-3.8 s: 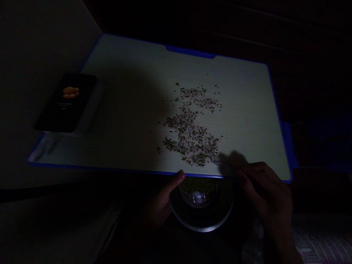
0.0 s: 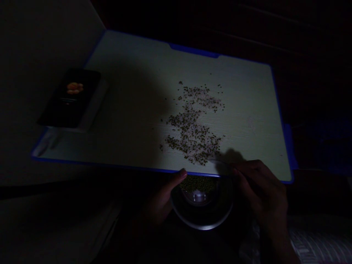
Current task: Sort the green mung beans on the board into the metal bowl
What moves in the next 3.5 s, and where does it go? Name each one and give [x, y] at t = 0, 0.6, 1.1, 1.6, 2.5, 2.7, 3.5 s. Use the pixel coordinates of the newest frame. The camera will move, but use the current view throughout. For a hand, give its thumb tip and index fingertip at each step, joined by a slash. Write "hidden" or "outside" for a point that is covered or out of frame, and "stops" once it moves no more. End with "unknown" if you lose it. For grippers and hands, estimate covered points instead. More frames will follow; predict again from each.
right hand: [235, 175]/[231, 171] [235, 175]/[230, 171] [236, 182]/[230, 177] [240, 177]/[235, 172] [240, 177]/[235, 173] [239, 181]/[234, 176] [234, 181]/[229, 175]

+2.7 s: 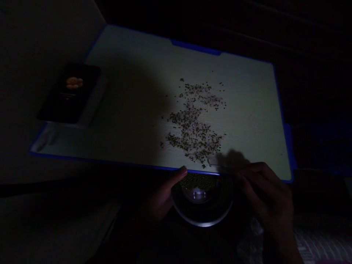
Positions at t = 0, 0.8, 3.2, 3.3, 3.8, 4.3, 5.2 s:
clear plastic scraper: [222, 168] [220, 169] [211, 170] [221, 167] [216, 172] [215, 174] [213, 173]
right hand: [239, 180]/[234, 175] [234, 179]/[229, 173] [231, 182]/[224, 176] [236, 176]/[231, 171] [233, 182]/[226, 176] [233, 186]/[227, 180] [232, 184]/[227, 179]

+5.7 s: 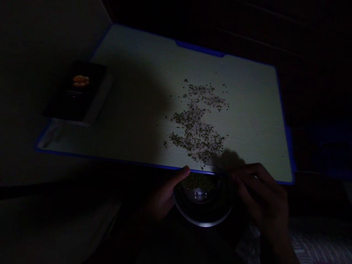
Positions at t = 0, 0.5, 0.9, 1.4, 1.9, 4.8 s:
round metal bowl: [202, 197] [201, 197] [200, 197] [196, 198] [193, 198] [192, 185]
clear plastic scraper: [217, 170] [210, 169] [210, 169] [190, 167] [198, 136] [216, 123]
pile of mung beans mixed with pale grains: [197, 131] [197, 131] [197, 131] [197, 131] [190, 119] [196, 133]
right hand: [235, 181]/[230, 176] [229, 184]/[223, 178] [231, 184]/[225, 179] [207, 183]/[200, 179] [211, 142]/[205, 135] [230, 121]/[232, 118]

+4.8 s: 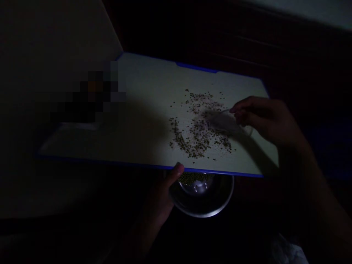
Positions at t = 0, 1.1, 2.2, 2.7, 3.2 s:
round metal bowl: [201, 190] [201, 187] hidden hidden [196, 200]
clear plastic scraper: [219, 120] [226, 144] [243, 150] [220, 155] [209, 166]
left hand: [180, 163]/[177, 154] [188, 162]/[187, 157] unknown
right hand: [232, 114]/[233, 113] [235, 140]/[235, 131] [257, 153]/[253, 151] [234, 162]/[230, 153] [229, 174]/[219, 165]

